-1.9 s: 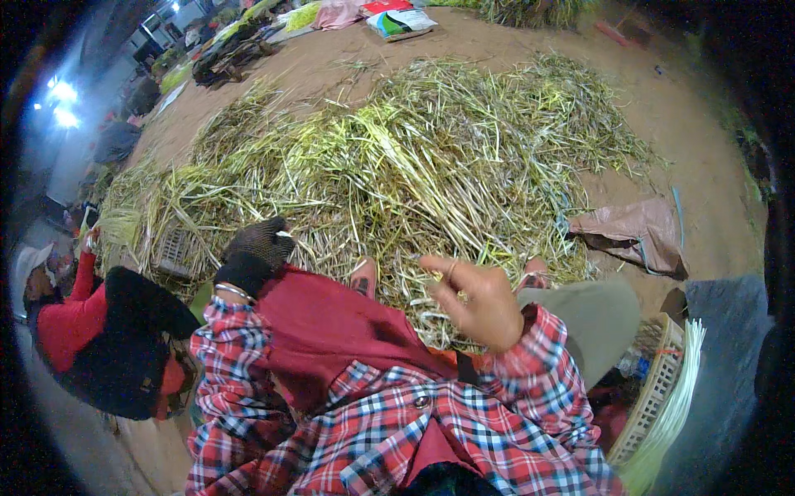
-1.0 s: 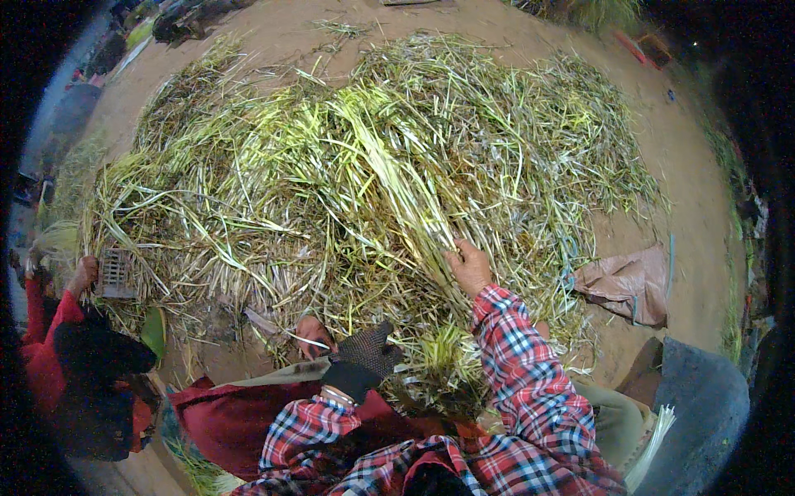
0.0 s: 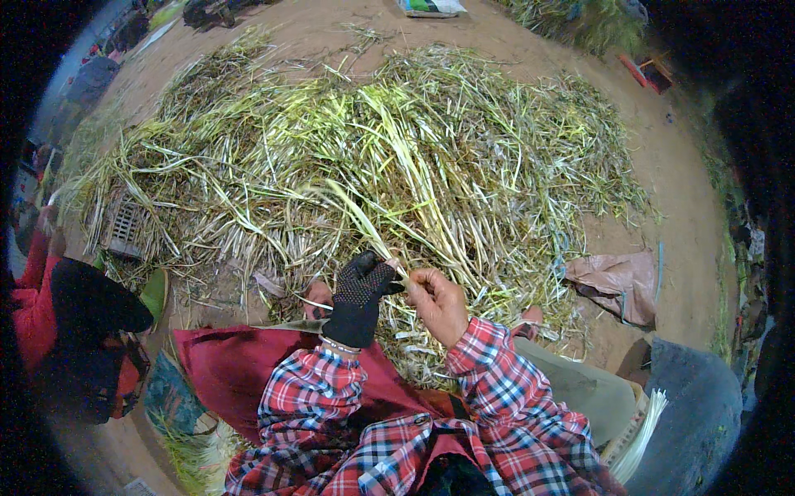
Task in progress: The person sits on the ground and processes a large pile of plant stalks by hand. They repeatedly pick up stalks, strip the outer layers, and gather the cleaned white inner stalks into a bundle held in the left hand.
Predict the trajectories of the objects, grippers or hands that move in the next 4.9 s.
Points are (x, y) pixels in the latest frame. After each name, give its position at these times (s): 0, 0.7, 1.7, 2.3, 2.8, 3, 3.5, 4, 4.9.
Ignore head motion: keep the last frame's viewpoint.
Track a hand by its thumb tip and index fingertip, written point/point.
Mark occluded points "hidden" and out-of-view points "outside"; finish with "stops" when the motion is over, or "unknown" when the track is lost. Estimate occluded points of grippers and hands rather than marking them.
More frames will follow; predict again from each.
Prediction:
leafy plant stalk: (370, 233) (375, 239) (419, 255) (424, 256) (430, 257) (429, 260) (428, 258) (485, 267) (361, 246)
left hand: (391, 262)/(396, 262) (385, 256)/(384, 262) (414, 286)/(416, 292) (420, 290)/(421, 289) (424, 295)/(421, 289) (423, 293)/(419, 290) (422, 292)/(419, 291) (408, 292)/(405, 287) (368, 266)/(375, 260)
right hand: (408, 284)/(411, 278) (418, 278)/(422, 281) (425, 269)/(420, 268) (430, 271)/(431, 275) (439, 268)/(442, 265) (459, 256)/(460, 255) (482, 263)/(477, 257) (521, 246)/(510, 243) (398, 321)/(392, 294)

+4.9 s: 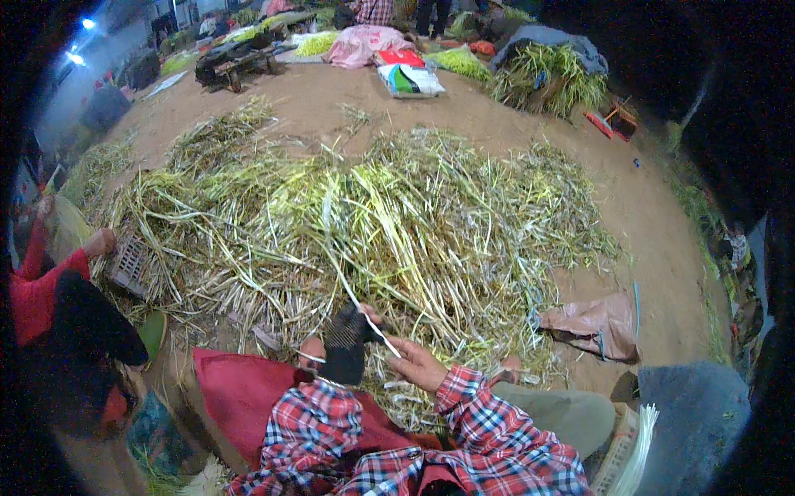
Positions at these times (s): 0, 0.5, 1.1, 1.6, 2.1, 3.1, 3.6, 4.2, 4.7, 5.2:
leafy plant stalk: (354, 298) (288, 298) (349, 347) (358, 338) (360, 345) (380, 355) (359, 342) (322, 349) (419, 337) (386, 337)
leafy plant stalk: hidden hidden (405, 264) (478, 230) (368, 288) (380, 296) (370, 306) (438, 320) (461, 307) (416, 307)
left hand: (360, 312)/(365, 310) (283, 285)/(286, 280) (340, 305)/(349, 301) (338, 297)/(349, 292) (365, 305)/(363, 305) (389, 321)/(378, 319) (365, 307)/(356, 305) (326, 325)/(326, 323) (426, 341)/(427, 333) (395, 338)/(395, 337)
right hand: (385, 360)/(380, 339) (464, 351)/(468, 349) (427, 311)/(432, 305) (459, 294)/(454, 286) (418, 355)/(413, 341) (405, 318)/(408, 322) (466, 344)/(467, 335) (519, 298)/(519, 308) (464, 295)/(466, 305) (444, 330)/(439, 330)

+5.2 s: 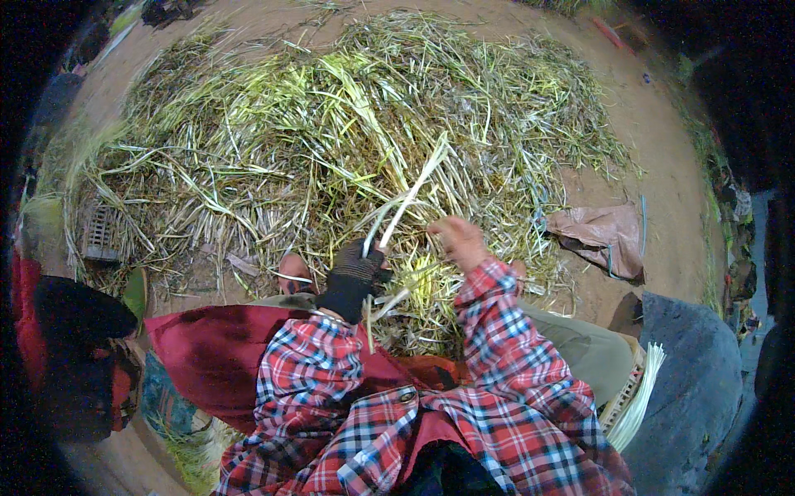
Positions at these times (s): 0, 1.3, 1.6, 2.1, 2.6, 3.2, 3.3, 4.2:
thin plant stalk: hidden hidden hidden (353, 219) (360, 227) (340, 238) (349, 239) (348, 220)
bundle of white stalks: hidden (310, 256) (318, 258) (323, 255) (338, 250) (304, 258) (309, 257) (343, 261)
left hand: (381, 249)/(380, 247) (279, 223)/(287, 221) (299, 226)/(311, 222) (312, 224)/(316, 222) (356, 229)/(352, 225) (303, 221)/(297, 220) (314, 222)/(307, 220) (356, 229)/(351, 226)
right hand: (438, 235)/(433, 236) (404, 177)/(413, 174) (408, 205)/(415, 190) (402, 249)/(406, 246) (386, 267)/(389, 265) (448, 294)/(452, 289) (430, 281)/(434, 275) (390, 260)/(396, 265)

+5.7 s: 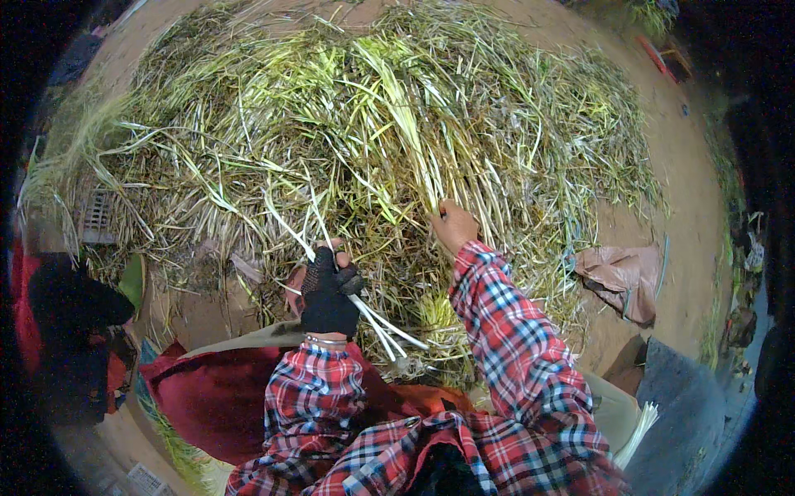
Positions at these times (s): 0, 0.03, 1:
leafy plant stalk: (416, 151) (416, 155) (391, 225)
right hand: (432, 213)/(440, 212) (434, 216)/(443, 214) (428, 290)/(426, 286)

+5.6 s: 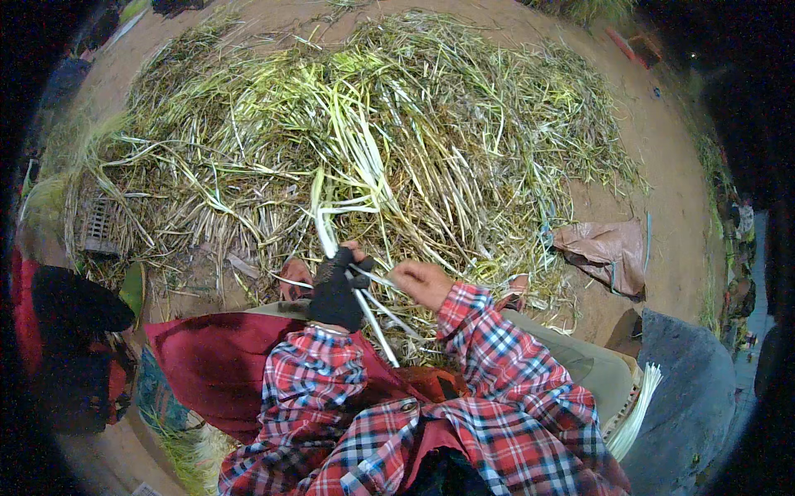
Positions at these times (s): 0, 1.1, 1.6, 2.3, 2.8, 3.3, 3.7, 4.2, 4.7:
leafy plant stalk: hidden (316, 219) (321, 225) (366, 193) (340, 230) (367, 219) (376, 234) (353, 250) (359, 245)
bundle of white stalks: (345, 267) (132, 332) (283, 302) (296, 264) (330, 266) (350, 267) (356, 276) (344, 282) (353, 279)
left hand: (339, 245)/(347, 239) (118, 283)/(126, 266) (236, 256)/(250, 245) (304, 229)/(299, 224) (342, 234)/(331, 229) (375, 254)/(361, 237) (376, 264)/(375, 257) (348, 252)/(348, 245) (362, 263)/(365, 259)
right hand: (397, 275)/(396, 273) (408, 265)/(403, 253) (379, 267)/(381, 265) (402, 263)/(388, 271) (398, 290)/(388, 290) (376, 240)/(380, 238) (389, 240)/(395, 242) (489, 217)/(491, 219) (380, 231)/(372, 238)

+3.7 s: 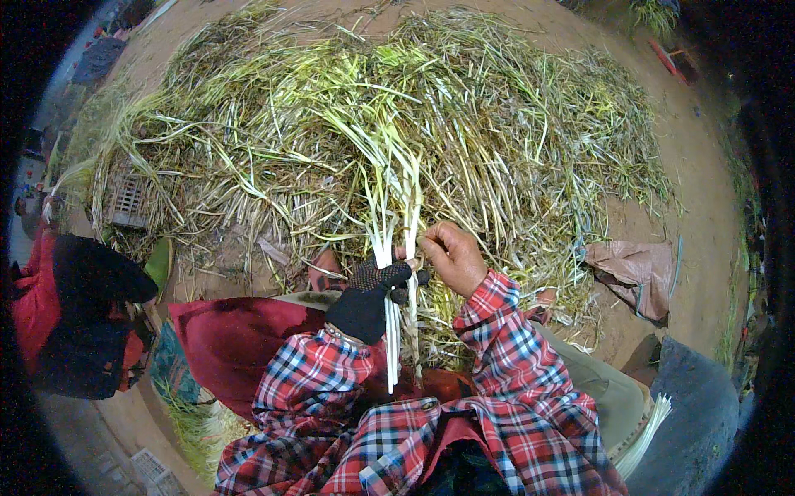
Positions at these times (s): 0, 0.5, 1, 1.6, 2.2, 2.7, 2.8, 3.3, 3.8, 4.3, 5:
leafy plant stalk: (411, 236) (387, 250) (393, 245) (398, 242) (402, 244) (389, 255) (392, 258) (416, 244) (391, 256) (390, 279) hidden
bundle of white stalks: (386, 275) (374, 281) (383, 278) (386, 278) (388, 275) (373, 272) (371, 271) (354, 260) (338, 257) (367, 280) (338, 261)
left hand: (408, 265)/(407, 257) (381, 251)/(382, 243) (394, 263)/(397, 259) (392, 260)/(395, 252) (406, 277)/(412, 255) (390, 250)/(388, 251) (387, 247)/(386, 247) (353, 233)/(361, 231) (349, 228)/(358, 226) (371, 255)/(380, 249) (317, 225)/(327, 224)
right hand: (424, 242)/(430, 244) (525, 228)/(526, 230) (416, 233)/(406, 238) (402, 242)/(401, 252) (411, 252)/(406, 253) (435, 240)/(432, 240) (435, 238)/(431, 239) (595, 227)/(596, 215) (437, 294)/(436, 291) (407, 302)/(417, 296) (461, 231)/(466, 226)

